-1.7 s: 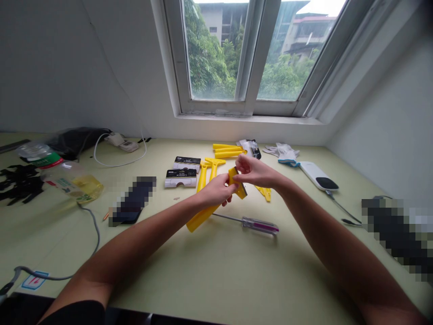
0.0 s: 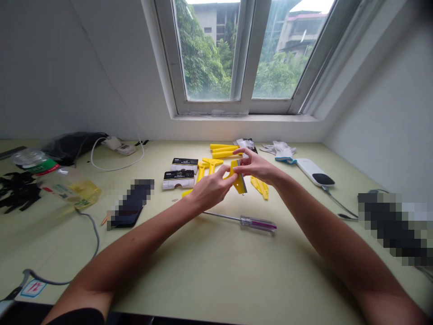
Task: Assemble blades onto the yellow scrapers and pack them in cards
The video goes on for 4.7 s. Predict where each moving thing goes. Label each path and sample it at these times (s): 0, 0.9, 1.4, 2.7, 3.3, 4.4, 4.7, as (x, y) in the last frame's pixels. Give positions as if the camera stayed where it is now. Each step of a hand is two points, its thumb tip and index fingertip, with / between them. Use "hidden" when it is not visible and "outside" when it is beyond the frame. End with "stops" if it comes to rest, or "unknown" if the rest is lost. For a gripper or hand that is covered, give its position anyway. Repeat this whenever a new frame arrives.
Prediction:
yellow scraper with blade: (233, 179) (212, 167) (213, 164) (210, 172) (212, 180) (215, 185) (216, 187)
small metal screw: hidden hidden hidden (287, 173) (241, 160) (238, 158) hidden
left hand: (230, 183)/(238, 175) (218, 167)/(221, 157) (221, 167)/(223, 156) (227, 169)/(226, 160) (228, 166)/(230, 157) (235, 173)/(237, 161) (237, 174)/(239, 163)
right hand: (234, 170)/(233, 155) (296, 183)/(295, 181) (301, 194)/(298, 193) (287, 178)/(288, 178) (245, 164)/(240, 162) (241, 167)/(239, 157) (243, 168)/(240, 161)

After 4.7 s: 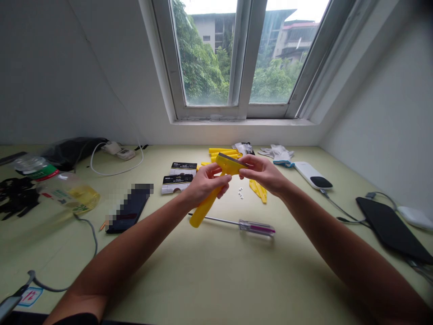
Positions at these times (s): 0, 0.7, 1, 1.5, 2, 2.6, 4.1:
yellow scraper with blade: (214, 191) (212, 191) (211, 192) (212, 192) (199, 182) stops
purple-handled screwdriver: (242, 226) (242, 226) (242, 226) (242, 226) (241, 226) (272, 175) (283, 150)
left hand: (235, 178)/(236, 168) (231, 175)/(228, 166) (231, 176)/(226, 167) (229, 175)/(225, 167) (214, 165)/(208, 159) (216, 167)/(211, 161) (218, 168)/(212, 163)
right hand: (240, 173)/(238, 166) (236, 171)/(232, 165) (235, 172)/(232, 165) (238, 168)/(231, 164) (255, 238)/(251, 223) (289, 180)/(284, 157) (289, 146)/(306, 141)

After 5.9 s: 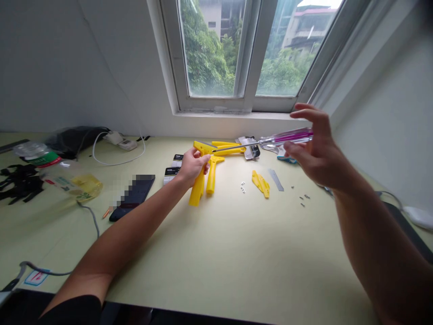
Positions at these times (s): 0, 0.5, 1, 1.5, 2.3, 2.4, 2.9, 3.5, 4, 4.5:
yellow scraper with blade: (200, 173) (200, 172) (200, 173) (199, 171) (198, 170) (197, 170) (198, 171) (203, 168) (194, 160) (198, 162)
purple-handled screwdriver: (265, 142) (266, 140) (265, 142) (264, 140) (263, 143) (261, 143) (261, 141) (271, 136) (248, 192) (235, 224)
left hand: (215, 156)/(208, 152) (214, 155)/(208, 151) (214, 155)/(207, 152) (211, 154)/(205, 151) (210, 152)/(203, 149) (211, 152)/(203, 149) (210, 154)/(204, 150) (212, 159)/(213, 149) (201, 147)/(200, 136) (205, 150)/(190, 131)
right hand: (285, 142)/(290, 119) (279, 146)/(286, 126) (283, 143)/(295, 118) (279, 141)/(286, 121) (277, 142)/(288, 121) (274, 144)/(286, 124) (273, 146)/(280, 126) (285, 140)/(294, 128) (268, 181)/(267, 174) (258, 225)/(250, 212)

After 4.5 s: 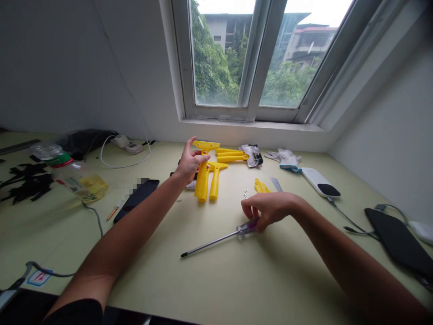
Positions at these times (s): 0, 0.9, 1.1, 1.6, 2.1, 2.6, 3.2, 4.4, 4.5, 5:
yellow scraper with blade: (203, 168) (204, 170) (205, 172) (214, 177) (221, 179) (223, 182) (230, 171) (222, 187) stops
small metal nut: hidden hidden (246, 193) (246, 188) (245, 170) hidden hidden hidden hidden hidden
small metal screw: hidden hidden hidden hidden hidden hidden hidden (266, 171) (252, 172) (244, 172)
left hand: (210, 157)/(197, 138) (216, 161)/(213, 151) (218, 162)/(216, 152) (228, 170)/(226, 159) (237, 179)/(234, 165) (238, 182)/(237, 167) (234, 180)/(244, 169) (235, 175)/(239, 168) (236, 176)/(240, 168) (237, 178)/(242, 170)
right hand: (261, 234)/(253, 220) (250, 195)/(250, 196) (247, 199)/(251, 199) (247, 188)/(249, 189) (247, 172)/(244, 174) (243, 176)/(249, 169) (245, 175)/(239, 169) (268, 175)/(266, 174) (257, 174)/(256, 173) (247, 175)/(246, 174)

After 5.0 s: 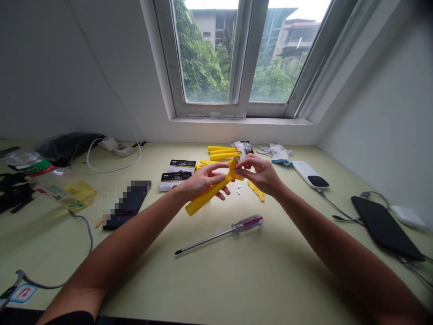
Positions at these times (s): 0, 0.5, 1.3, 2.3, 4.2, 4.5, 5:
yellow scraper with blade: (214, 188) (215, 188) (212, 184) (206, 181) (202, 178) (200, 176) (197, 176)
purple-handled screwdriver: (233, 228) (233, 228) (233, 228) (275, 142) hidden (259, 145) (256, 146)
left hand: (227, 176)/(232, 168) (228, 176)/(231, 170) (224, 171)/(223, 164) (216, 167)/(215, 161) (210, 162)/(208, 157) (207, 160)/(206, 155) (206, 159)/(204, 155)
right hand: (237, 172)/(236, 171) (236, 171)/(235, 172) (240, 181)/(240, 173) (307, 127)/(305, 132) unknown

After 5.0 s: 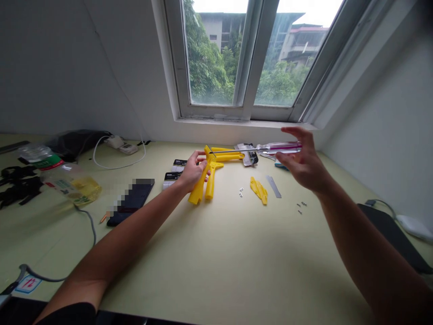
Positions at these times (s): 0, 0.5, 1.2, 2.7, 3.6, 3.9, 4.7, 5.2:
yellow scraper with blade: (202, 176) (202, 176) (202, 176) (201, 176) (194, 159) (172, 142) (180, 151) (177, 147)
purple-handled screwdriver: (262, 149) (261, 149) (263, 149) (263, 152) (273, 141) (278, 143) (234, 233) (230, 232)
left hand: (211, 160)/(209, 156) (212, 160)/(209, 156) (210, 160)/(209, 156) (208, 161)/(209, 156) (202, 144)/(200, 139) (173, 128)/(174, 126) (187, 135)/(183, 130) (182, 131)/(177, 126)
right hand: (275, 154)/(283, 134) (275, 153)/(283, 134) (277, 151)/(287, 133) (276, 153)/(281, 140) (289, 146)/(288, 132) (305, 136)/(298, 138) (248, 236)/(243, 221) (175, 199)/(177, 203)

